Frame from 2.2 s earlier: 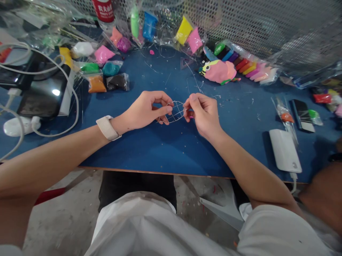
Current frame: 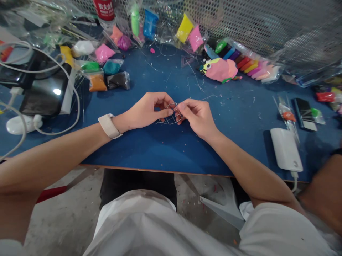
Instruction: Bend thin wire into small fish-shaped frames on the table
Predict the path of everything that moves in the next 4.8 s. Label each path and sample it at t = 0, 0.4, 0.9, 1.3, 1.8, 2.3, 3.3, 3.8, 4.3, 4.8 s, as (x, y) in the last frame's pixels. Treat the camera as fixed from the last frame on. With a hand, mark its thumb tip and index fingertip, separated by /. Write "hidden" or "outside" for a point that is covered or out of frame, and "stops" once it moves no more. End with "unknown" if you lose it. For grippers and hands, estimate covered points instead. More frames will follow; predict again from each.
thin silver wire fish frame: (173, 115) (173, 116) (172, 118) (174, 118) (178, 119) stops
left hand: (177, 114)/(174, 110) (177, 115)/(172, 110) (178, 117)/(171, 112) (179, 111)/(174, 111) (178, 124)/(175, 115) (176, 123)/(175, 114) (174, 122)/(175, 113) (175, 123)/(174, 113) (177, 122)/(176, 115) (173, 122)/(175, 114)
right hand: (176, 104)/(175, 112) (169, 113)/(172, 114) (172, 106)/(174, 107) (174, 106)/(180, 103) (174, 106)/(180, 103) (172, 107)/(178, 104) (170, 115)/(176, 105) (171, 109)/(176, 105) (174, 105)/(179, 104) (176, 102)/(181, 103)

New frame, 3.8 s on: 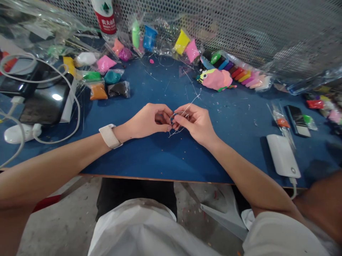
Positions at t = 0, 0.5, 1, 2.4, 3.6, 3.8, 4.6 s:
left hand: (174, 131)/(173, 121) (176, 129)/(175, 123) (172, 129)/(174, 122) (181, 124)/(172, 125) (176, 123)/(171, 123) (175, 123)/(171, 123) (178, 126)/(171, 124)
right hand: (170, 118)/(175, 113) (173, 114)/(177, 112) (175, 112)/(179, 112) (172, 116)/(174, 113) (175, 114)/(173, 115) (173, 114)/(174, 117) (175, 118)/(176, 115)

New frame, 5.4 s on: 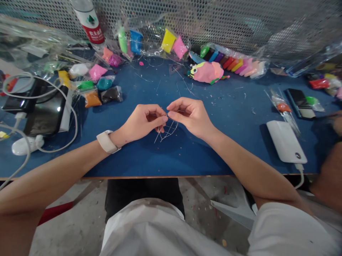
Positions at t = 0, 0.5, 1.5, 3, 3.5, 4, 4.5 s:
right hand: (163, 116)/(168, 112) (168, 124)/(166, 113) (166, 112)/(169, 117) (166, 113)/(162, 112) (166, 114)/(164, 112) (164, 112)/(167, 109) (165, 115)/(168, 109)

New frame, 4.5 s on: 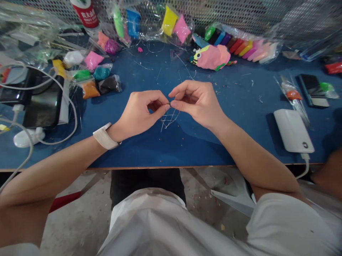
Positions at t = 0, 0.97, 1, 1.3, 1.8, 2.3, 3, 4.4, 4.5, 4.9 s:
left hand: (171, 106)/(166, 111) (177, 107)/(166, 111) (177, 107)/(166, 111) (179, 106)/(167, 111) (177, 103)/(165, 110) (169, 107)/(165, 111) (173, 104)/(165, 109) (174, 106)/(167, 106) (173, 106)/(166, 106) (167, 108)/(165, 108)
right hand: (167, 103)/(169, 98) (170, 106)/(168, 104) (170, 104)/(168, 105) (167, 94)/(170, 102) (168, 102)/(167, 101) (165, 103)/(170, 107) (168, 112)/(168, 106) (174, 99)/(166, 97) (174, 98)/(166, 97) (168, 97)/(167, 100)

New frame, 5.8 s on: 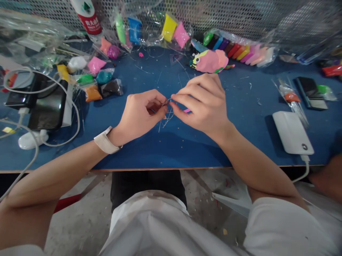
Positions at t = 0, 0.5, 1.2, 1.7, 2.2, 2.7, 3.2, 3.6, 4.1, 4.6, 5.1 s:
thin silver wire fish frame: (167, 112) (167, 111) (169, 110) (176, 109) (175, 110) (176, 108) (177, 98) (177, 99) (176, 104) stops
left hand: (172, 109)/(166, 109) (170, 107)/(167, 108) (174, 103)/(166, 104) (179, 114)/(170, 109) (179, 116)/(168, 114) (179, 113)/(166, 113) (170, 100)/(162, 105) (171, 111)/(167, 109) (175, 121)/(166, 117) (177, 119)/(167, 113) (177, 123)/(166, 115)
right hand: (171, 103)/(168, 103) (175, 96)/(170, 102) (169, 98)/(170, 98) (168, 97)/(169, 101) (168, 99)/(170, 104) (168, 94)/(170, 99) (177, 89)/(178, 89) (173, 92)/(179, 90) (171, 96)/(177, 95) (170, 97)/(176, 97) (171, 97)/(173, 97)

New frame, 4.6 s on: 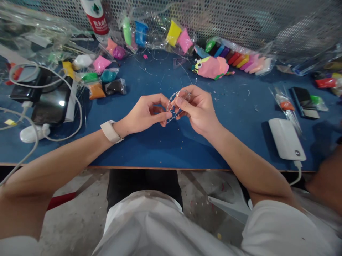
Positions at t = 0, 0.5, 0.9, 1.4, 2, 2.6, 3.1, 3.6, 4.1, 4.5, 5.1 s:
left hand: (179, 120)/(169, 114) (179, 124)/(168, 116) (178, 121)/(168, 113) (177, 113)/(169, 114) (176, 111)/(170, 114) (168, 110)/(167, 112) (167, 112)/(166, 115) stops
right hand: (173, 99)/(178, 99) (174, 99)/(175, 99) (176, 93)/(176, 95) (180, 89)/(180, 91) (177, 87)/(178, 95) (177, 89)/(180, 94) (176, 90)/(180, 96) (177, 89)/(181, 93) (178, 88)/(182, 94) (176, 89)/(180, 94) (180, 87)/(181, 92)

